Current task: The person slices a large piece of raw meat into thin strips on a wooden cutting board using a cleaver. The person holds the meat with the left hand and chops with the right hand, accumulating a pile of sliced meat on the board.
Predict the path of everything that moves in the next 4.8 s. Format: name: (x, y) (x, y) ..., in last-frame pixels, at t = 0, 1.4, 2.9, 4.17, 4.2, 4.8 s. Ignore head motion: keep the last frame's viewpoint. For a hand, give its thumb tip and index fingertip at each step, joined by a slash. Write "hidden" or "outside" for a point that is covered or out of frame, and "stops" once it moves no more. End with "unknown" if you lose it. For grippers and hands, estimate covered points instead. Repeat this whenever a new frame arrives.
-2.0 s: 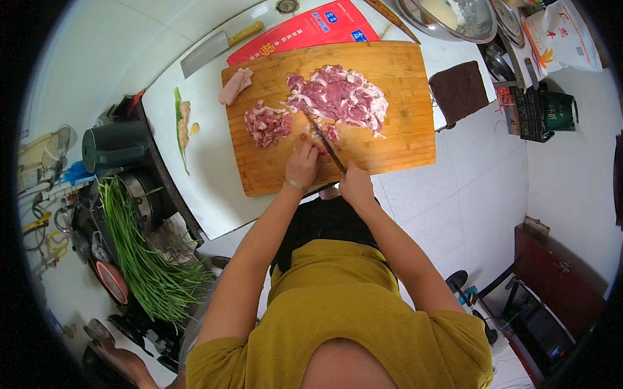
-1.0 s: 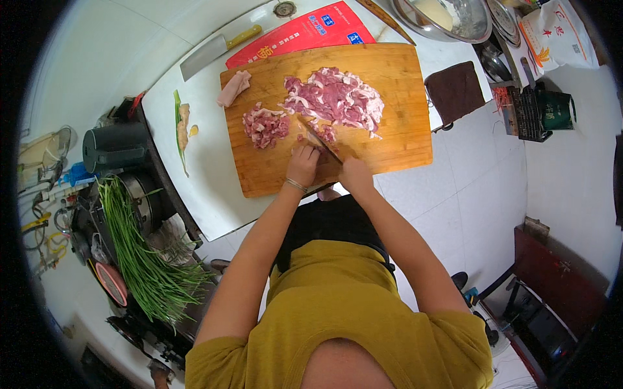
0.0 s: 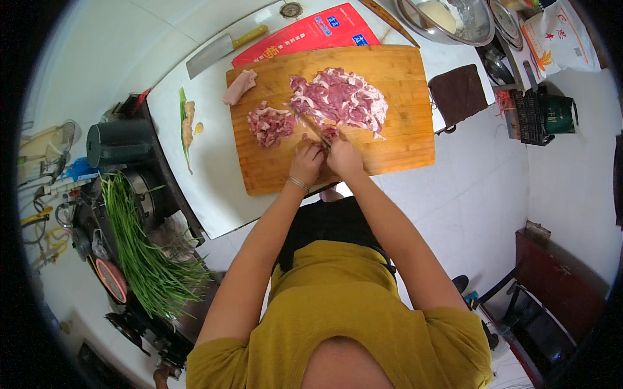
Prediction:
dark-bladed cleaver: (315, 130) (329, 145) (333, 157) (317, 146) (320, 149) (330, 158)
right hand: (335, 153)/(337, 148) (349, 169)/(352, 165) (356, 182)/(357, 178) (340, 173)/(342, 167) (343, 176)/(345, 170) (350, 183)/(352, 181)

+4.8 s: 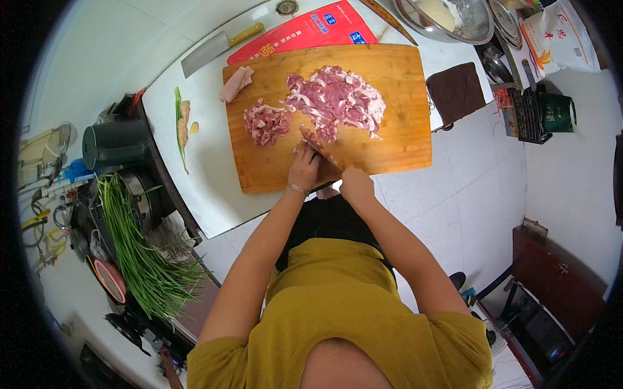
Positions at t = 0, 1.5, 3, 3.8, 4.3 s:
dark-bladed cleaver: (326, 158) (323, 145) (316, 147) (320, 157) (353, 151)
left hand: (317, 162)/(319, 156) (309, 166)/(309, 159) (306, 164)/(302, 155) (299, 158)/(299, 148) (329, 148)/(332, 140)
right hand: (346, 182)/(348, 180) (342, 169)/(345, 165) (336, 169)/(339, 164) (341, 181)/(344, 175) (366, 179)/(369, 176)

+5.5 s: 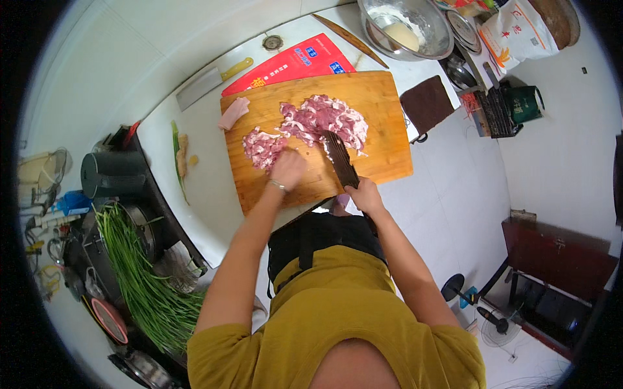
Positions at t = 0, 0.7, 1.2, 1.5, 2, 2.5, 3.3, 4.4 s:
dark-bladed cleaver: (341, 163) (309, 156) (331, 165) (345, 166) (349, 171) (324, 176) (325, 180) (317, 175)
small fatty meat scrap: hidden hidden hidden hidden (301, 152) (312, 172) stops
left hand: (300, 168)/(299, 165) (265, 164)/(266, 151) (259, 129)/(256, 126) (257, 122)/(260, 122) (304, 153)/(304, 150) (311, 182)/(314, 178) stops
right hand: (347, 187)/(353, 187) (312, 180)/(320, 181) (334, 191)/(342, 199) (346, 191)/(351, 195) (349, 195)/(352, 202) (342, 197)/(345, 195) (344, 201)/(347, 197) (337, 196)/(339, 191)

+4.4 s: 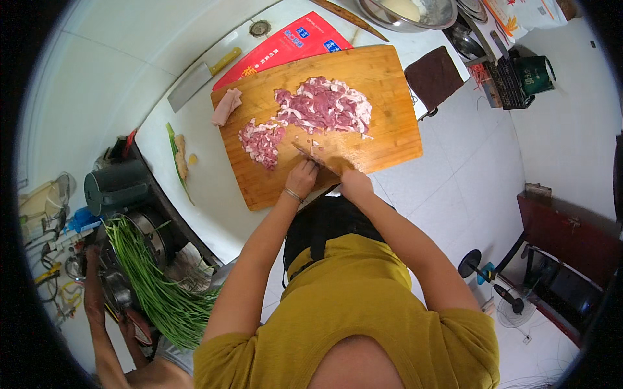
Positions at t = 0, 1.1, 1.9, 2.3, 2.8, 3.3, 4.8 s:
dark-bladed cleaver: (321, 162) (343, 148) (348, 150) (347, 152) (328, 166) (332, 167) (319, 160)
small slice of raw meat: hidden hidden (290, 114) (319, 160) stops
left hand: (315, 173)/(317, 166) (273, 155)/(273, 148) (293, 122)/(293, 116) (317, 172)/(316, 163) stops
right hand: (344, 183)/(346, 178) (355, 175)/(360, 168) (357, 177)/(361, 171) (358, 179)/(362, 171) (350, 182)/(352, 179) (356, 184)/(358, 178) (344, 186)/(347, 182)

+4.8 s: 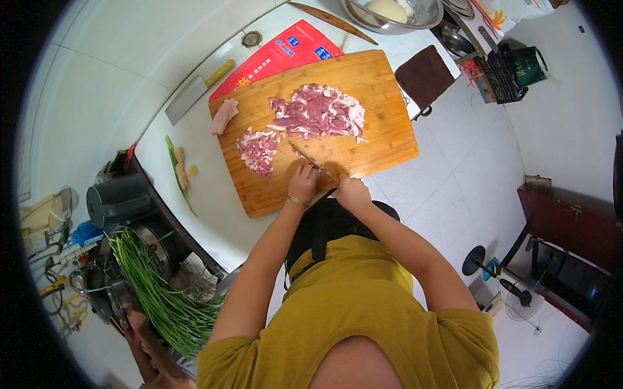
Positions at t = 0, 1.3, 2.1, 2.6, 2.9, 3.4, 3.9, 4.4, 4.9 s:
right hand: (342, 189)/(345, 185) (342, 182)/(343, 178) (328, 187)/(331, 180) (344, 171)/(346, 167) (348, 174)/(349, 171) (339, 182)/(341, 175) (342, 175)/(343, 173) (343, 186)/(346, 182) (344, 180)/(345, 175)

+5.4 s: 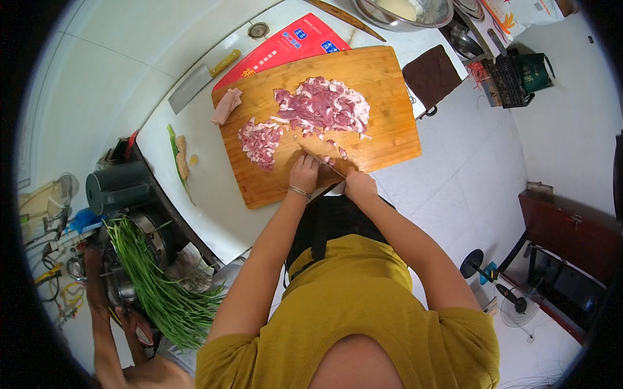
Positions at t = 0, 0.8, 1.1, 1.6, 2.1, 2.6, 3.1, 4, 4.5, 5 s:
dark-bladed cleaver: (326, 164) (309, 151) (323, 155) (305, 152) (316, 143) (304, 152) (323, 141) (313, 146) (306, 152) (319, 146)
right hand: (350, 183)/(353, 179) (332, 172)/(335, 167) (347, 174)/(349, 170) (333, 173)/(335, 170) (336, 161)/(337, 158) (329, 176)/(330, 173) (345, 160)/(347, 156) (336, 168)/(338, 163) (327, 177)/(330, 174) (336, 166)/(340, 164)

